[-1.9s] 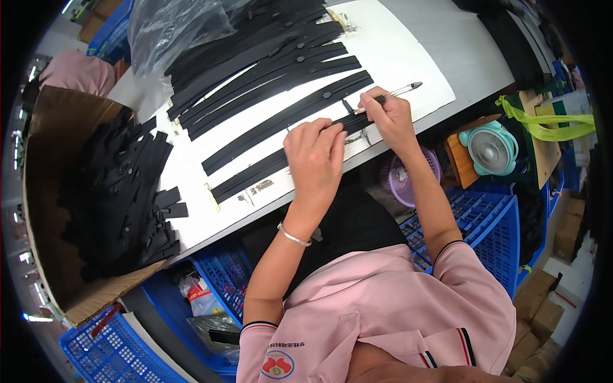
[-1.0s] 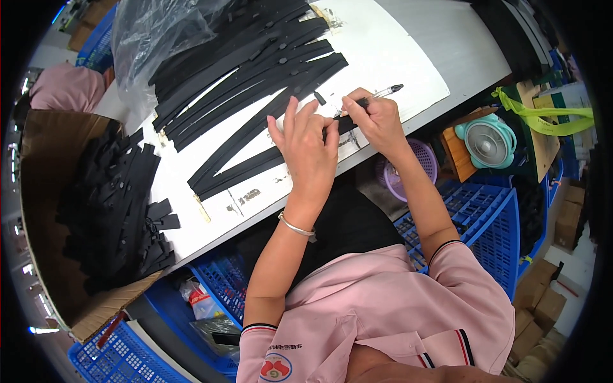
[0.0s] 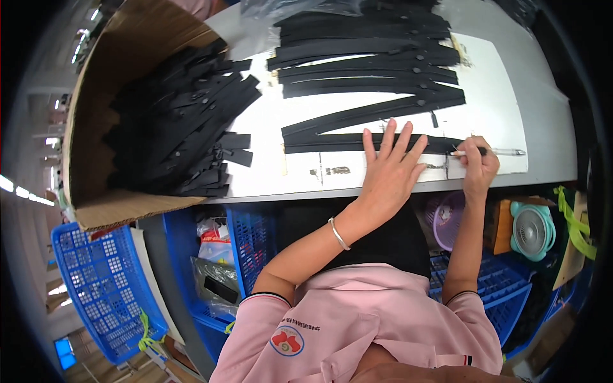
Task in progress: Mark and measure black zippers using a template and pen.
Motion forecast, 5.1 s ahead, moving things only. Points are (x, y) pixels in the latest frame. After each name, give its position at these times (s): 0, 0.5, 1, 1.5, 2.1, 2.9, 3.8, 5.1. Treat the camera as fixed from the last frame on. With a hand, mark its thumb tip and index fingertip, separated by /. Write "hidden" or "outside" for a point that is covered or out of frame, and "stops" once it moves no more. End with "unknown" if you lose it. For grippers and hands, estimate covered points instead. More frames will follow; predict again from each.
clear pen with black grip: (488, 152) (489, 145) (472, 147) (451, 136) (407, 196) (476, 186) (361, 149) (428, 142)
black zipper: (374, 111) (366, 79) stops
black zipper: (372, 143) (370, 106) (367, 107) (383, 92) stops
black zipper: hidden hidden hidden hidden (313, 164) (378, 153) hidden (380, 155)
left hand: (420, 164)/(422, 138) (367, 126)/(360, 99) (244, 118)/(220, 106) (242, 144)/(240, 134) (375, 156)/(378, 144) (326, 184)/(314, 158) unknown
right hand: (468, 141)/(460, 149) (470, 132)/(462, 136) (455, 129)/(453, 110) (444, 123)/(443, 100) (403, 173)/(409, 153) (466, 166)/(473, 148) (332, 151)/(334, 147) (399, 138)/(400, 145)

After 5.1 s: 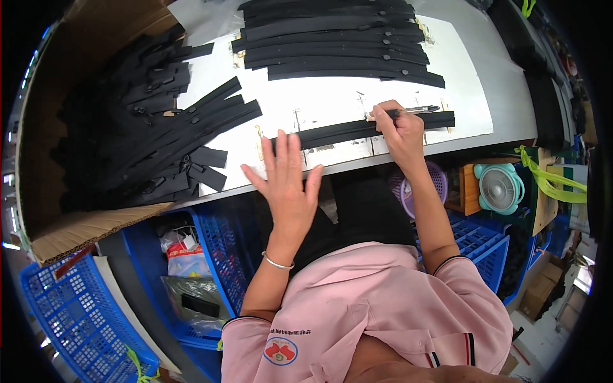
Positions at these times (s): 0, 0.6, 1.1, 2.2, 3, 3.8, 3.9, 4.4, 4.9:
clear pen with black grip: (404, 113) (396, 115) (455, 115) (437, 112) (456, 118) (419, 99) (425, 93) (399, 164) (440, 155)
black zipper: (359, 129) (358, 128) (354, 129) (347, 131) (352, 126) (356, 68) stops
black zipper: hidden hidden hidden hidden hidden (200, 152) (250, 145) (312, 142) (356, 124)
left hand: (318, 166)/(297, 136) (359, 167)/(350, 135) (361, 165)/(354, 135) (407, 127)/(409, 121) (355, 125)/(360, 104) (285, 116)/(278, 109) (329, 123)/(325, 116) (352, 141)/(356, 114) (314, 165)/(296, 136)
right hand: (376, 111)/(376, 119) (370, 117)/(370, 123) (431, 110)/(423, 117) (418, 107)/(417, 113) (433, 110)/(426, 116) (403, 77)/(414, 71) (406, 77)/(415, 71) (381, 148)/(393, 134) (427, 138)/(437, 125)

